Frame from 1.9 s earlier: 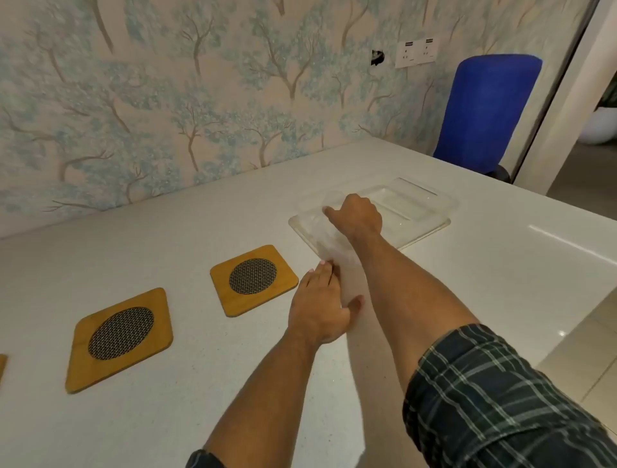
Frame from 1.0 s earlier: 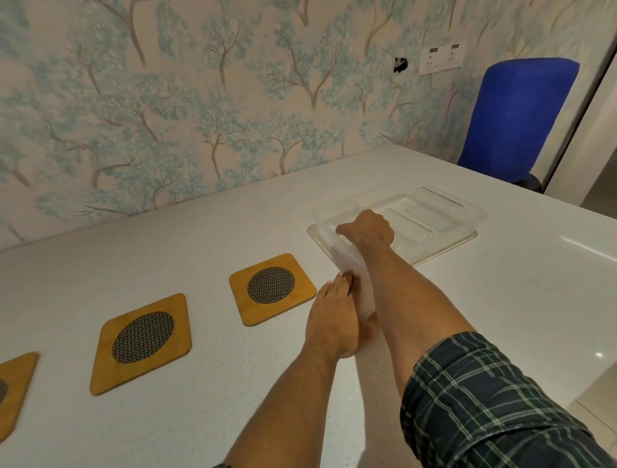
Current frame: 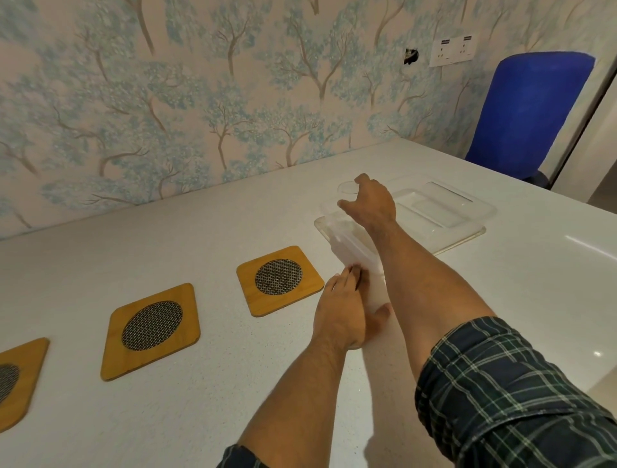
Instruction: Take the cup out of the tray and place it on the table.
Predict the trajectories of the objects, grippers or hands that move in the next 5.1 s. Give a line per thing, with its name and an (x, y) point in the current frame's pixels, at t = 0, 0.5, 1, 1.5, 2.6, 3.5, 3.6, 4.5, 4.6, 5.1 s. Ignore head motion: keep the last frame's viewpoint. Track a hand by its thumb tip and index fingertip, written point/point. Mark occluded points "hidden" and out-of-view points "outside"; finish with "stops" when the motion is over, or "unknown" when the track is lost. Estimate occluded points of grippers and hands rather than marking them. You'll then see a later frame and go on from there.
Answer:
clear glass cup: (417, 213) (417, 213) (417, 213) (413, 213) (393, 194) stops
clear glass cup: (447, 200) (447, 200) (447, 200) (447, 200) (447, 200) (443, 198) (442, 198) (426, 187) stops
right hand: (340, 202)/(359, 183) (366, 183)/(385, 174) (398, 232)/(422, 216) (396, 232)/(414, 209) (387, 181)/(403, 169) (440, 215)/(458, 194) (437, 213)/(457, 191) (424, 180)/(434, 168) (423, 179)/(432, 168) (432, 189)/(429, 168)

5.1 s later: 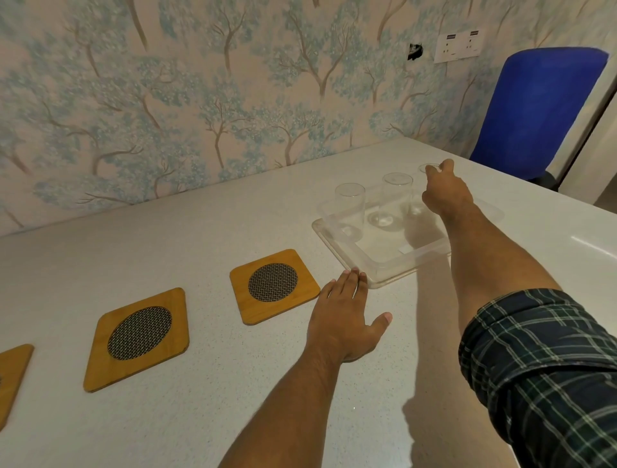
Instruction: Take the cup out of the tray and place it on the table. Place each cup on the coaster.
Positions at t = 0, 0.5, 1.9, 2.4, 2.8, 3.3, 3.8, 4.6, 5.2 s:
clear glass cup: (350, 208) (350, 208) (350, 208) (352, 205) (342, 195) (310, 186) (268, 249) (266, 255) (266, 257)
left hand: (385, 312)/(360, 271) (385, 311)/(360, 271) (357, 210)/(327, 186) (367, 206)/(334, 188) (360, 191)/(330, 177) (329, 185)/(294, 167) (285, 241)/(254, 222) (283, 248)/(247, 225) (341, 215)/(331, 202)
right hand: (436, 191)/(433, 169) (434, 197)/(432, 165) (365, 308)/(354, 287) (355, 324)/(344, 299) (351, 320)/(337, 294) (331, 330)/(332, 288) stops

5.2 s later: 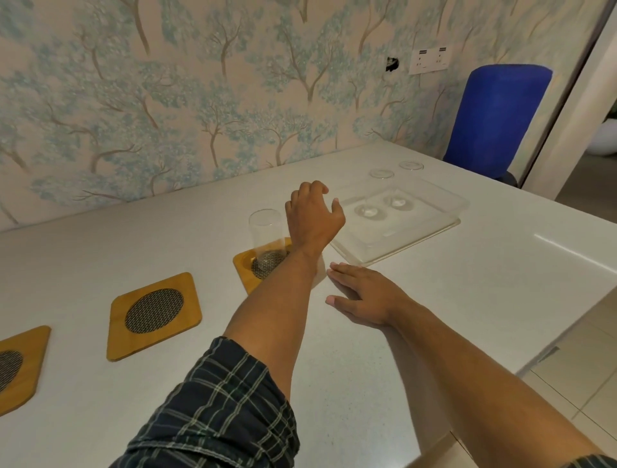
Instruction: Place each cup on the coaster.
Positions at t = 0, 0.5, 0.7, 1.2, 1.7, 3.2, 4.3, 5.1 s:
clear glass cup: (378, 192) (378, 192) (378, 192) (381, 187) (378, 177) (132, 294) hidden (138, 290)
left hand: (334, 201)/(325, 191) (381, 184)/(355, 171) (394, 180)/(362, 171) (398, 179)/(372, 170) (398, 166)/(367, 153) (132, 277)/(94, 265) (161, 263)/(136, 241) (365, 220)/(346, 201)
right hand: (327, 297)/(329, 265) (335, 293)/(328, 273) (341, 290)/(341, 288) (342, 294)/(347, 293) (333, 293)/(331, 270) (156, 383)/(162, 342) (178, 362)/(187, 357) (370, 277)/(385, 261)

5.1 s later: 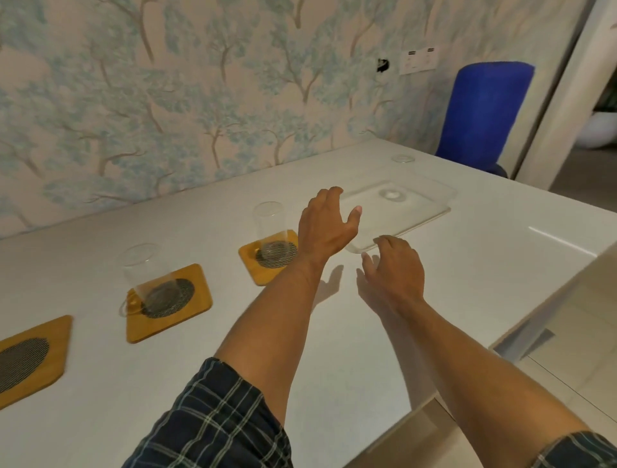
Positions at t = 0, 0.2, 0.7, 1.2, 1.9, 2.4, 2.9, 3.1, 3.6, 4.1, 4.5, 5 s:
clear glass cup: (398, 177) (398, 177) (398, 177) (400, 172) (408, 160) (376, 165) (305, 171) (263, 171) (98, 199) outside outside outside
left hand: (360, 206)/(342, 190) (386, 192)/(362, 178) (406, 176)/(381, 163) (417, 166)/(389, 157) (421, 156)/(398, 148) (391, 161)/(364, 144) (320, 163)/(289, 142) (277, 164)/(246, 146) (106, 190)/(65, 179) outside outside outside
right hand: (367, 259)/(381, 245) (390, 246)/(410, 228) (402, 231)/(427, 217) (400, 232)/(426, 220) (398, 232)/(424, 221) (367, 245)/(375, 245) (267, 290)/(277, 283) (226, 308)/(235, 293) (135, 362)/(142, 318) (71, 403)/(77, 351) (66, 402)/(74, 351) (66, 402)/(75, 353)

